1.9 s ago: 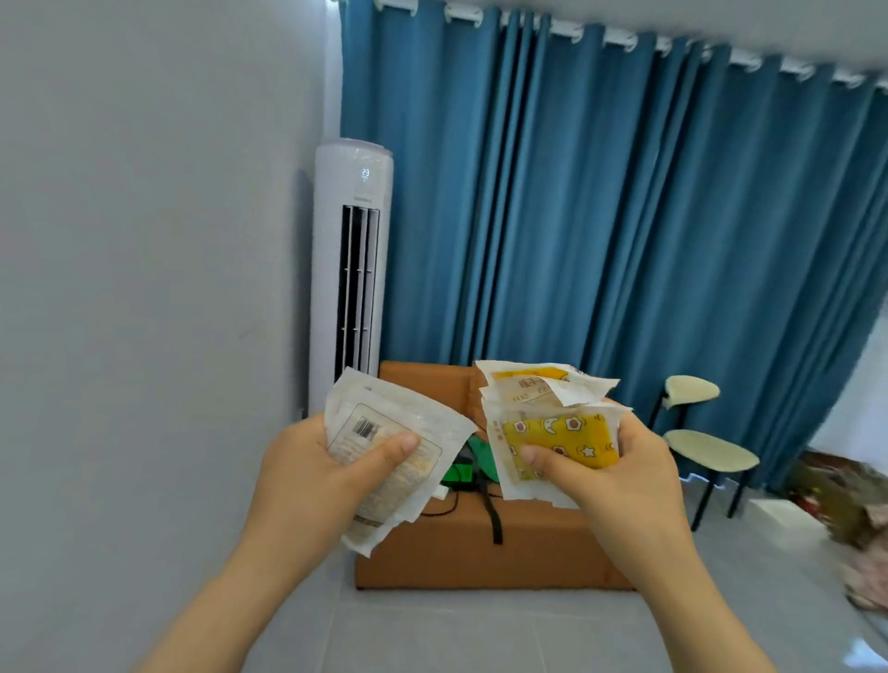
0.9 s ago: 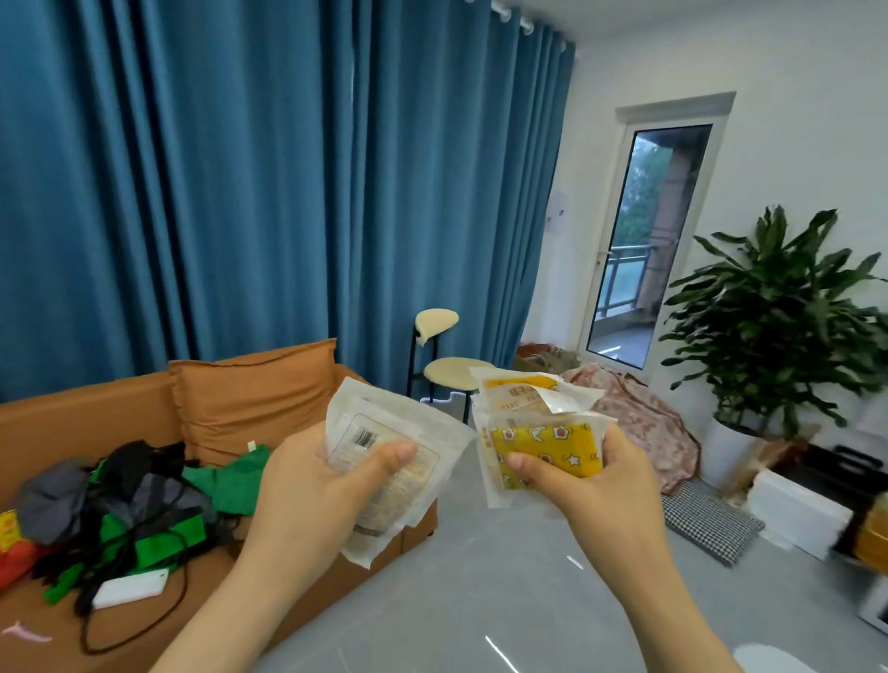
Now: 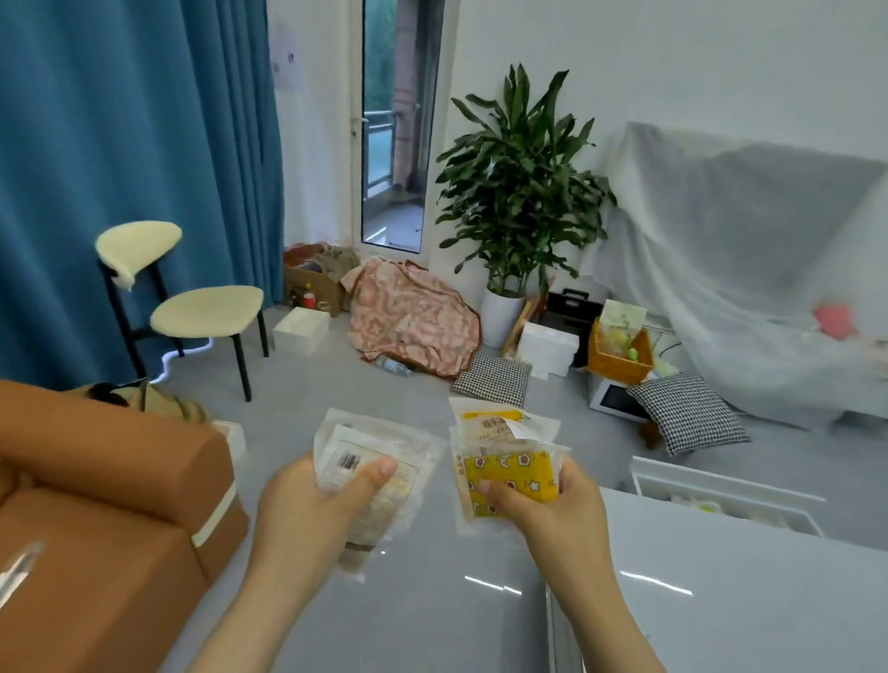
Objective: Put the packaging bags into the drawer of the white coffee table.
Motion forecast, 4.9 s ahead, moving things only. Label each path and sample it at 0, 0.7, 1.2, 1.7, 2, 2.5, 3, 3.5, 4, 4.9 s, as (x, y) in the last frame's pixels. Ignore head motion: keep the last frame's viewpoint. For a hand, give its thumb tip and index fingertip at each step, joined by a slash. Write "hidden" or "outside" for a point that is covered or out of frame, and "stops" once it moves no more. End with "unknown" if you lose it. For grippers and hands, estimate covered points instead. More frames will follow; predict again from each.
bunch of white barcode packets: (375, 486) (510, 412) (531, 367) (573, 357) (596, 343) (636, 344) (684, 376) (740, 420) (762, 463) (756, 516)
bunch of yellow patterned packets: (506, 465) (608, 388) (600, 342) (636, 332) (664, 315) (689, 316) (726, 341) (795, 375) (802, 382) (777, 420)
left hand: (389, 458)/(380, 472) (547, 352)/(541, 355) (551, 298)/(546, 301) (597, 289)/(590, 293) (625, 278)/(614, 285) (659, 275)/(659, 281) (707, 302)/(708, 307) (779, 347)/(774, 346) (820, 390)/(813, 391) (807, 446)/(811, 458)
right hand: (483, 486)/(502, 464) (595, 384)/(609, 377) (584, 332)/(597, 335) (623, 321)/(636, 323) (654, 302)/(666, 306) (685, 310)/(688, 309) (724, 342)/(727, 342) (789, 381)/(790, 382) (789, 395)/(789, 395) (764, 426)/(761, 431)

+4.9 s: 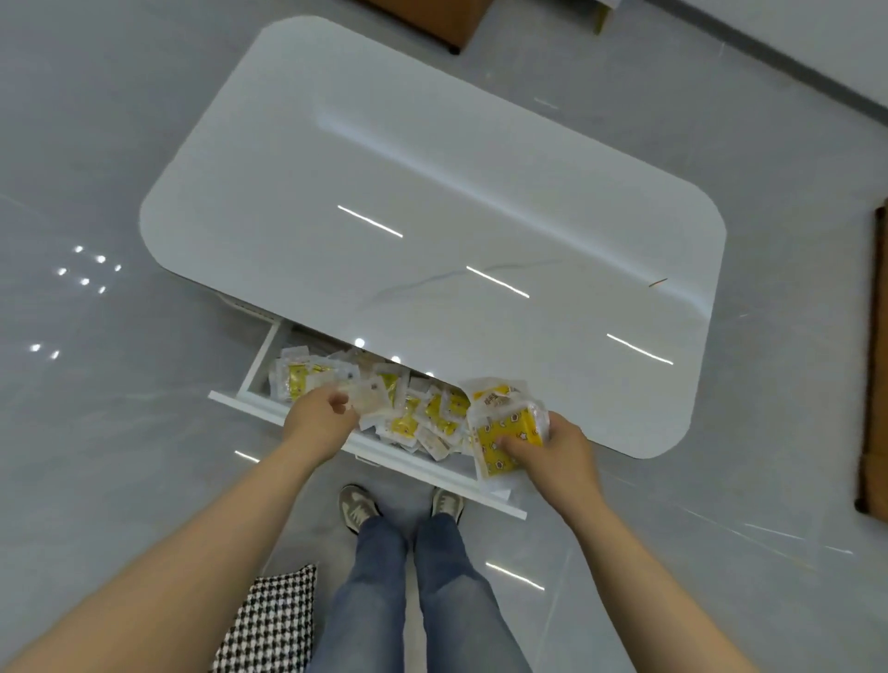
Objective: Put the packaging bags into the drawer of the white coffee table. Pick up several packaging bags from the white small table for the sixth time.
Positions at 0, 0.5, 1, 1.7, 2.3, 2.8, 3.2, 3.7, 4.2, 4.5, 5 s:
bunch of white barcode packets: (361, 395) (331, 387) (331, 387) (331, 387) hidden hidden hidden hidden hidden hidden hidden
bunch of yellow patterned packets: (505, 430) (408, 401) (351, 385) (335, 447) hidden hidden hidden hidden hidden hidden hidden
left hand: (355, 407)/(343, 393) (285, 437)/(280, 416) (248, 428)/(244, 408) (274, 440)/(278, 408) unknown
right hand: (501, 439)/(511, 429) (405, 403)/(416, 395) (355, 386)/(356, 364) (434, 440)/(430, 399) unknown

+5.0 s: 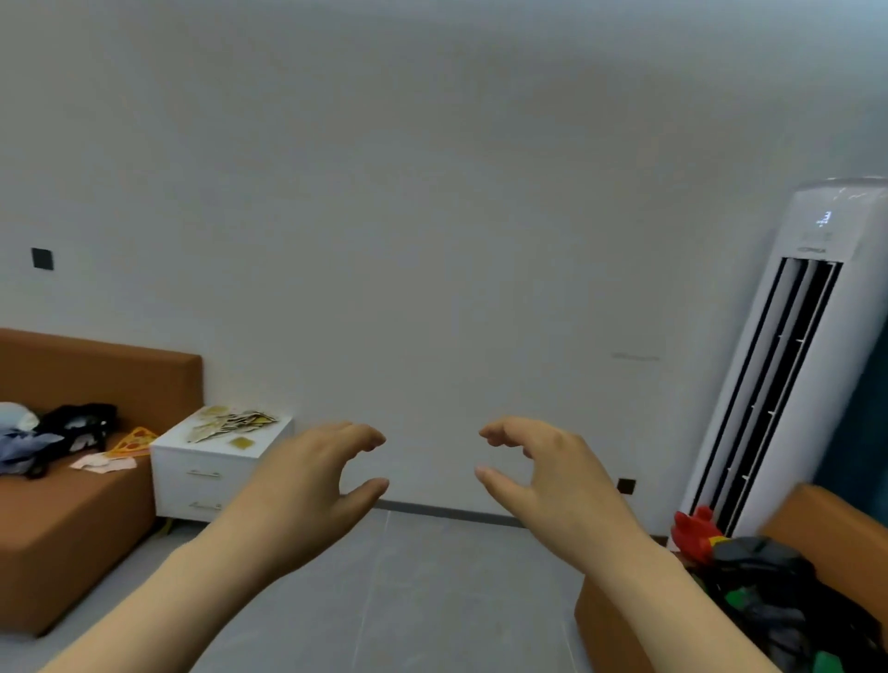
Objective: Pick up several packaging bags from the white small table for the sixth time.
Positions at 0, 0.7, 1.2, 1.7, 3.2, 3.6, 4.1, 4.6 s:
left hand: (393, 470)/(396, 424) (347, 380)/(343, 362) (267, 365)/(264, 353) (232, 358)/(231, 353) (188, 358)/(187, 360) (196, 373)/(194, 374) (201, 412)/(199, 410) (204, 429)/(203, 421)
right hand: (477, 464)/(476, 424) (394, 371)/(391, 358) (317, 352)/(315, 343) (285, 351)/(286, 347) (242, 360)/(247, 361) (254, 371)/(259, 372) (258, 402)/(263, 401) (254, 415)/(263, 412)

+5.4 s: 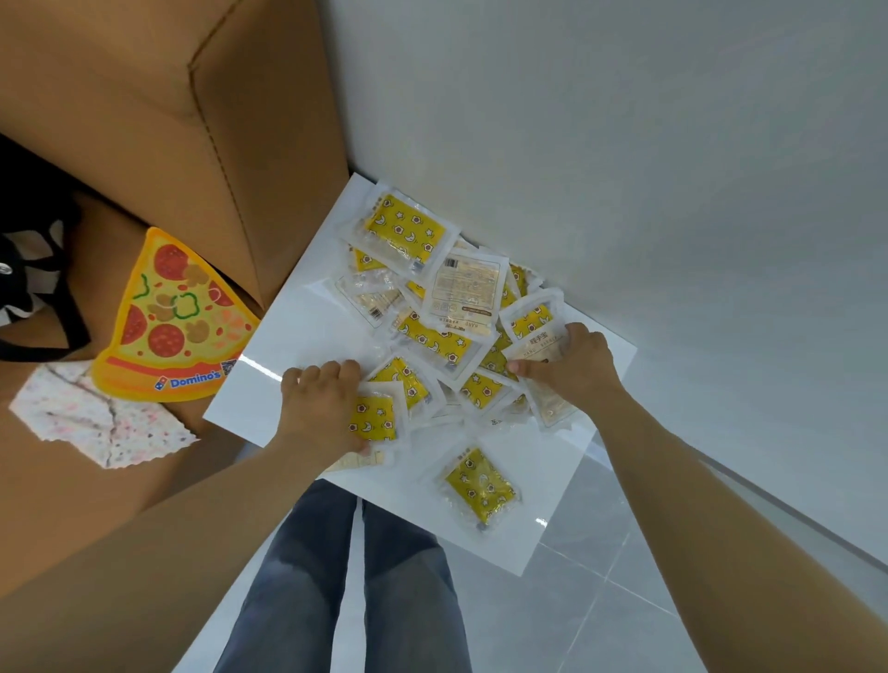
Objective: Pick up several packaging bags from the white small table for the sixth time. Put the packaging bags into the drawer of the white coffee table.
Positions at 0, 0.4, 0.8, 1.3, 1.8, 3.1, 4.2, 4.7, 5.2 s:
fanned bunch of yellow and white packets: (375, 412) (373, 416) (362, 418) (351, 414) (333, 407) hidden hidden hidden hidden
stack of yellow and white packets: (538, 347) (536, 348) (532, 357) (535, 365) (543, 411) hidden hidden hidden hidden
left hand: (380, 441)/(359, 371) (378, 437)/(352, 384) (372, 433)/(349, 393) (362, 427)/(337, 412) (351, 430)/(326, 423) unknown
right hand: (505, 362)/(557, 334) (499, 365)/(550, 336) (498, 366)/(544, 340) (498, 370)/(553, 347) (521, 410)/(544, 400) unknown

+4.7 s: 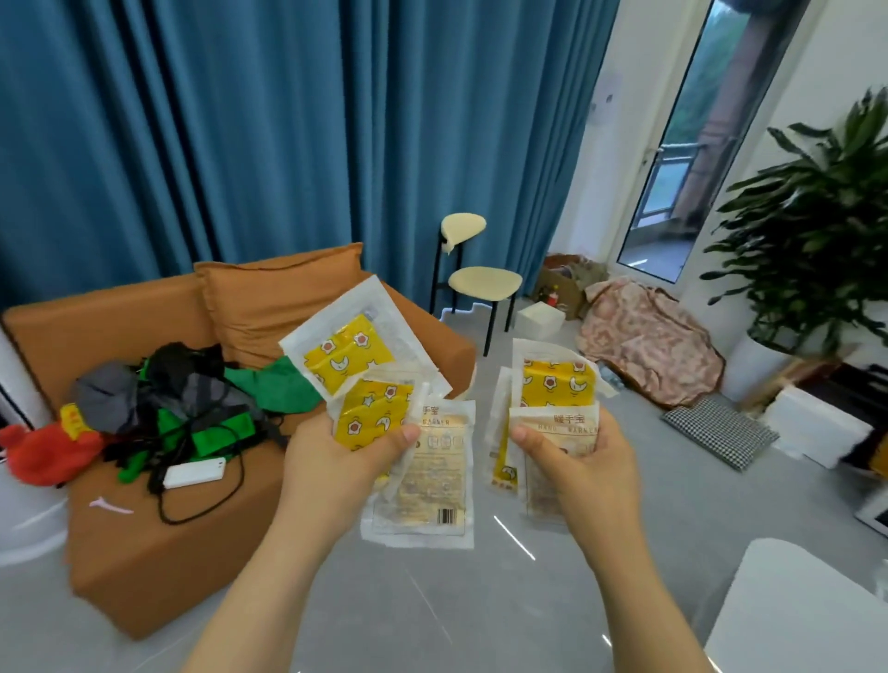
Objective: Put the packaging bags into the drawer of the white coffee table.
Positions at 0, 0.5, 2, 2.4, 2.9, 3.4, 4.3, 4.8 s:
fanned bunch of yellow and white packets: (384, 413) (526, 333) (778, 310) (825, 290) outside outside outside outside
stack of yellow and white packets: (549, 427) (643, 377) (874, 367) outside outside outside outside outside
left hand: (412, 428)/(400, 410) (550, 336)/(544, 326) (797, 303)/(794, 299) (839, 282)/(838, 274) outside outside outside outside
right hand: (515, 429)/(539, 400) (625, 349)/(643, 338) (855, 323)/(876, 322) (881, 304)/outside outside outside outside outside

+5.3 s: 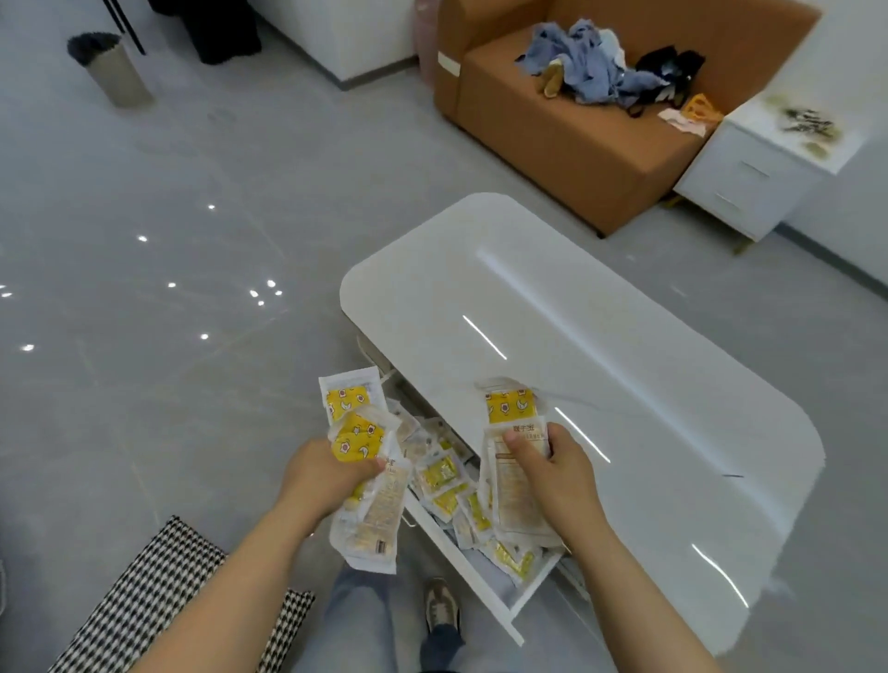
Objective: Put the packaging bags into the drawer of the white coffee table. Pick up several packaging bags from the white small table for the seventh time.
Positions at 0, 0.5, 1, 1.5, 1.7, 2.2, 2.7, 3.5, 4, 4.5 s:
fanned bunch of yellow and white packets: (364, 462) (386, 434) (414, 420) (415, 416) (415, 416) (415, 416) hidden hidden hidden hidden
stack of yellow and white packets: (518, 459) (507, 458) (500, 474) (485, 478) (472, 482) (467, 501) (467, 501) hidden hidden hidden
left hand: (386, 461)/(371, 463) (401, 426)/(388, 424) (421, 403)/(409, 415) (401, 423)/(401, 411) (399, 430)/(400, 418) (436, 444)/(440, 427) (537, 418)/(553, 396) unknown
right hand: (512, 428)/(516, 445) (500, 411)/(503, 420) (493, 422)/(497, 429) (478, 450)/(491, 456) (470, 464)/(487, 456) (504, 488)/(512, 472) (619, 516)/(643, 474) unknown

